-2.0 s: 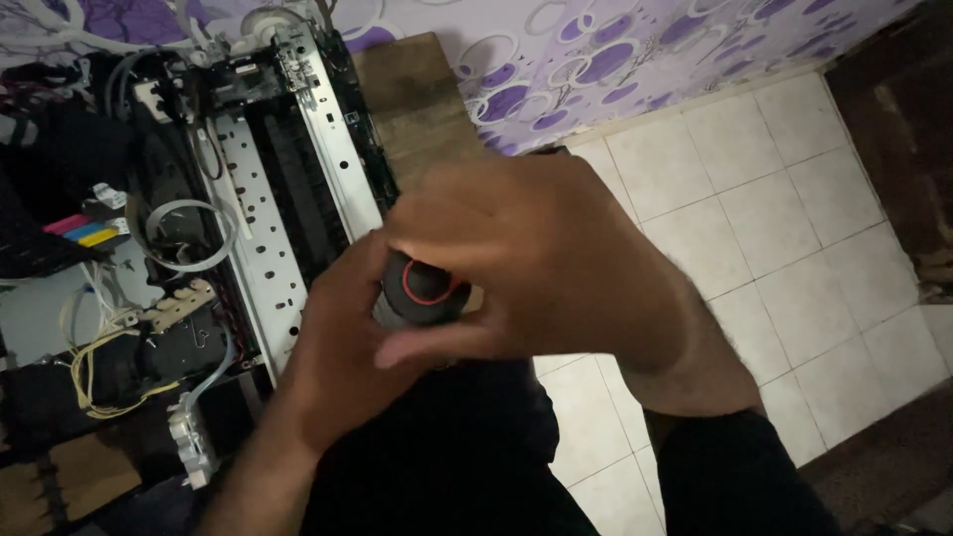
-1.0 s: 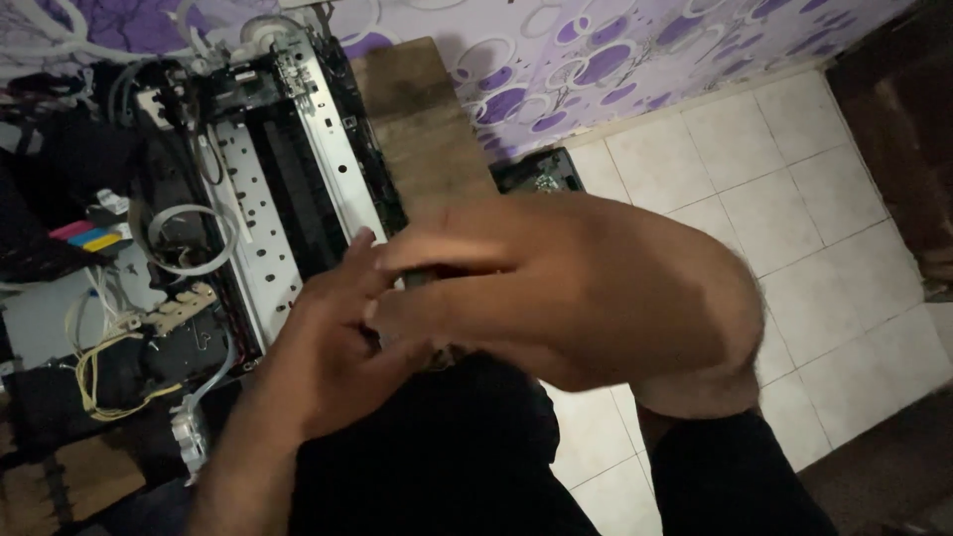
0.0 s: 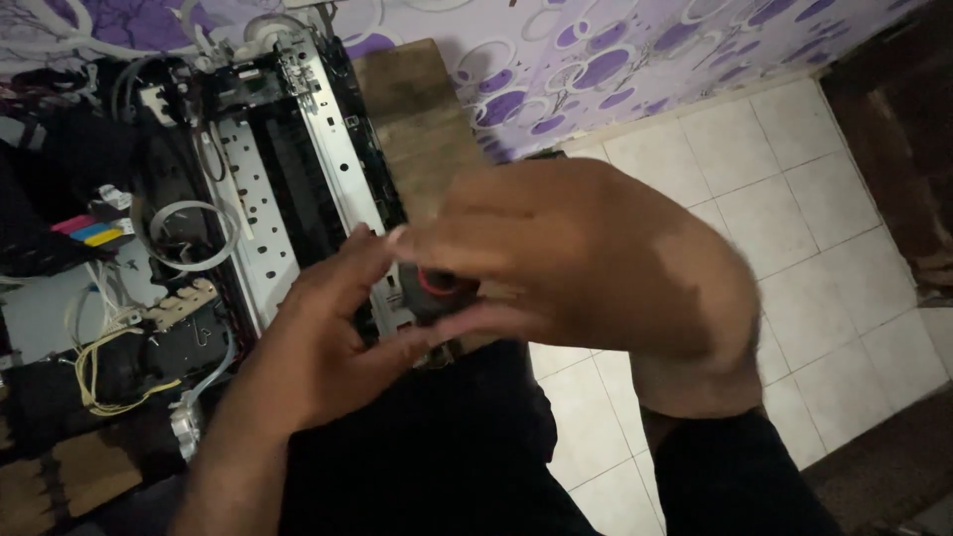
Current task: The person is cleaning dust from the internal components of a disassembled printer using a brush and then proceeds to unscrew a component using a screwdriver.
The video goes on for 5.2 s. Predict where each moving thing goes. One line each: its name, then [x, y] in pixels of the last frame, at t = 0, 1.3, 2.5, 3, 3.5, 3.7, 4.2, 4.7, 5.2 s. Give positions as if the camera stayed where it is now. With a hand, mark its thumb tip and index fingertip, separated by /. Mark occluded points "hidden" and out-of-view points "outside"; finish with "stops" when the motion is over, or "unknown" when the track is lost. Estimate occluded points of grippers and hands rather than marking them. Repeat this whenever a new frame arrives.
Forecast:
black and red screwdriver: [432, 290] [434, 334] [430, 261] [414, 281] [419, 313] [423, 280] [435, 254] [437, 289] [442, 287]
left hand: [447, 352]/[435, 234] [420, 343]/[435, 260] [432, 338]/[428, 265] [415, 333]/[430, 292] [438, 321]/[437, 281] [423, 325]/[427, 282] [426, 313]/[429, 298] [423, 324]/[436, 291] [422, 311]/[428, 287]
right hand: [436, 328]/[406, 255] [433, 336]/[381, 304] [346, 325]/[442, 243] [364, 303]/[426, 260] [415, 349]/[404, 292] [381, 318]/[419, 253] [387, 294]/[427, 240] [384, 321]/[445, 276] [420, 310]/[445, 282]

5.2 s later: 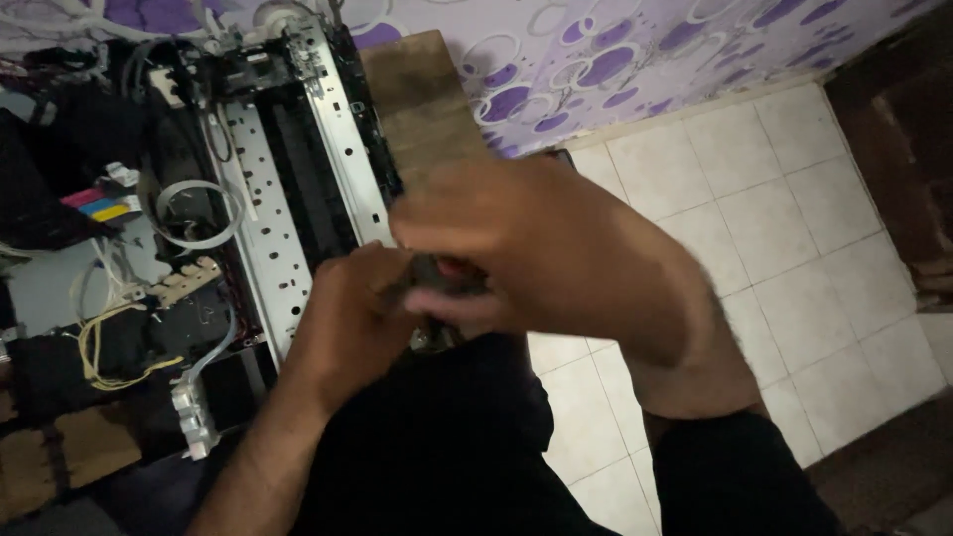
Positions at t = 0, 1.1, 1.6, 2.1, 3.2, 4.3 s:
black and red screwdriver: [444, 274] [437, 265] [424, 267] [411, 250] [429, 267] [426, 270]
left hand: [423, 300]/[430, 276] [418, 290]/[429, 272] [415, 300]/[424, 278] [411, 294]/[420, 280] [401, 305]/[405, 300] [406, 302]/[424, 269]
right hand: [423, 292]/[448, 263] [433, 288]/[410, 255] [421, 290]/[364, 249] [395, 275]/[383, 209] [433, 306]/[379, 253] [425, 282]/[376, 238]

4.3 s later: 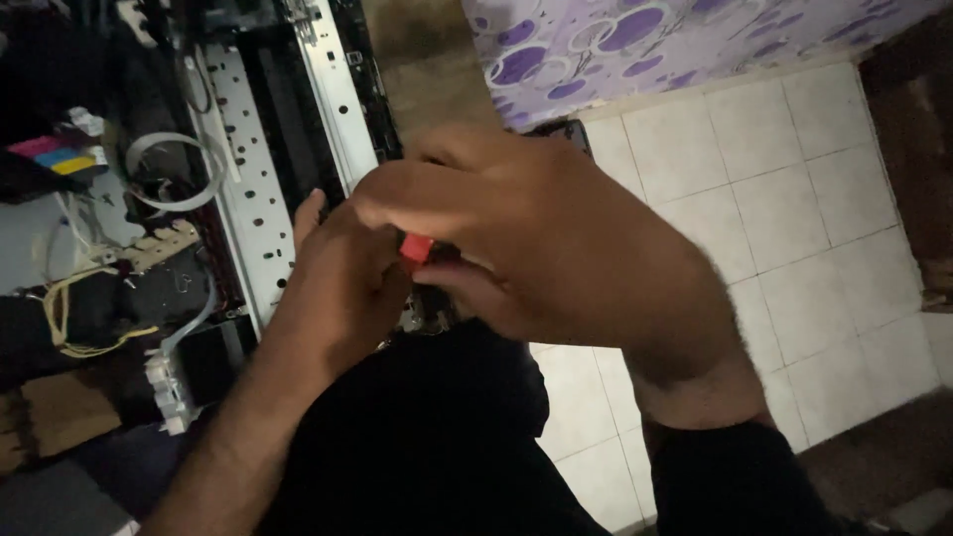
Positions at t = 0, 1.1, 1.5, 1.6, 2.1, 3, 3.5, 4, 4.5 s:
black and red screwdriver: [427, 250] [603, 261] [603, 258] [578, 263] [551, 273] [494, 268] [401, 331] [493, 301] [462, 327]
left hand: [404, 281]/[424, 247] [491, 258]/[495, 234] [396, 271]/[408, 263] [397, 285]/[405, 272] [399, 287]/[407, 279] outside outside outside outside
right hand: [425, 267]/[371, 217] [547, 299]/[579, 200] [548, 249]/[596, 221] [524, 256]/[569, 231] [505, 271]/[546, 237] [459, 284]/[507, 220] [380, 363]/[407, 287] [452, 308]/[480, 250] [417, 366]/[482, 241]

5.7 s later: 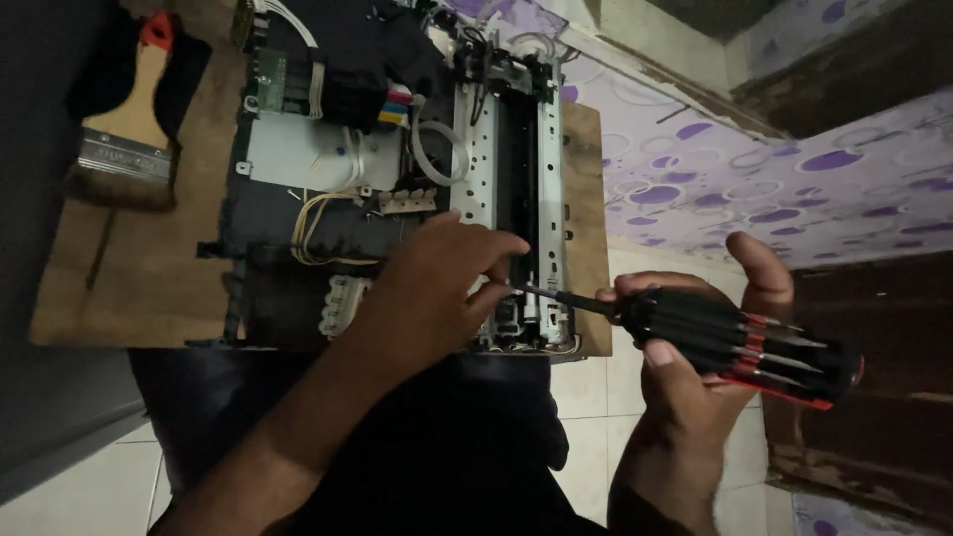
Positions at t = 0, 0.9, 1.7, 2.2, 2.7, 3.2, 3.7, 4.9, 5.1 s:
black and red screwdriver: [715, 339] [702, 342] [698, 343] [657, 301] [597, 252] [581, 248] [581, 269] stops
left hand: [500, 292]/[516, 253] [496, 291]/[515, 259] [495, 294]/[514, 261] [486, 305]/[515, 278] [468, 300]/[500, 270] [457, 300]/[495, 275] [505, 305]/[494, 300] [510, 319]/[514, 289] [505, 311]/[507, 292]
right hand: [647, 340]/[746, 240] [635, 340]/[730, 250] [627, 341]/[717, 250] [577, 313]/[654, 221] [535, 284]/[582, 187] [530, 285]/[555, 200] [539, 315]/[585, 211] [537, 292]/[611, 185] [552, 300]/[602, 182]

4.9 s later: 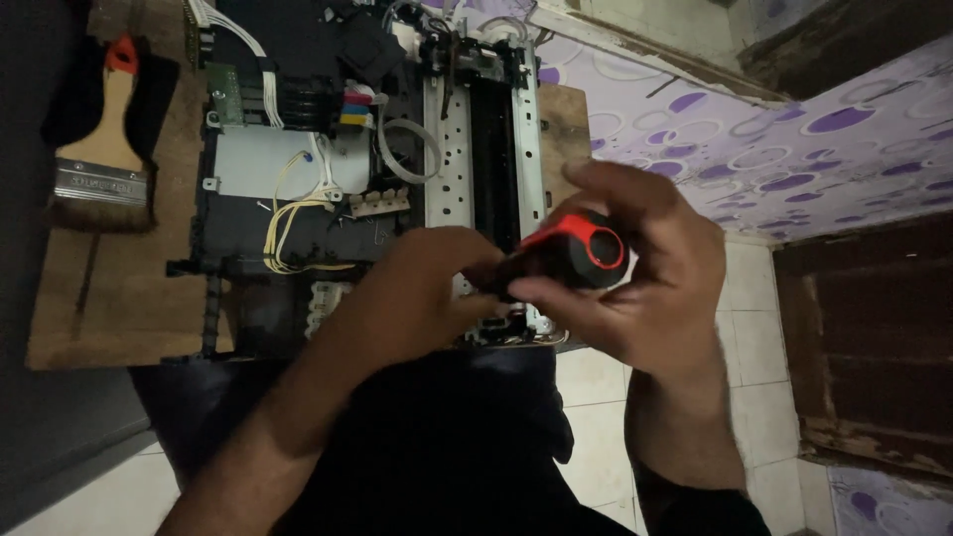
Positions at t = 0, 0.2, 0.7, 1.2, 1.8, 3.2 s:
right hand: [512, 289]/[577, 175] [526, 297]/[566, 173] [526, 310]/[550, 200] [543, 296]/[544, 211] [522, 298]/[556, 188] [540, 319]/[549, 222]

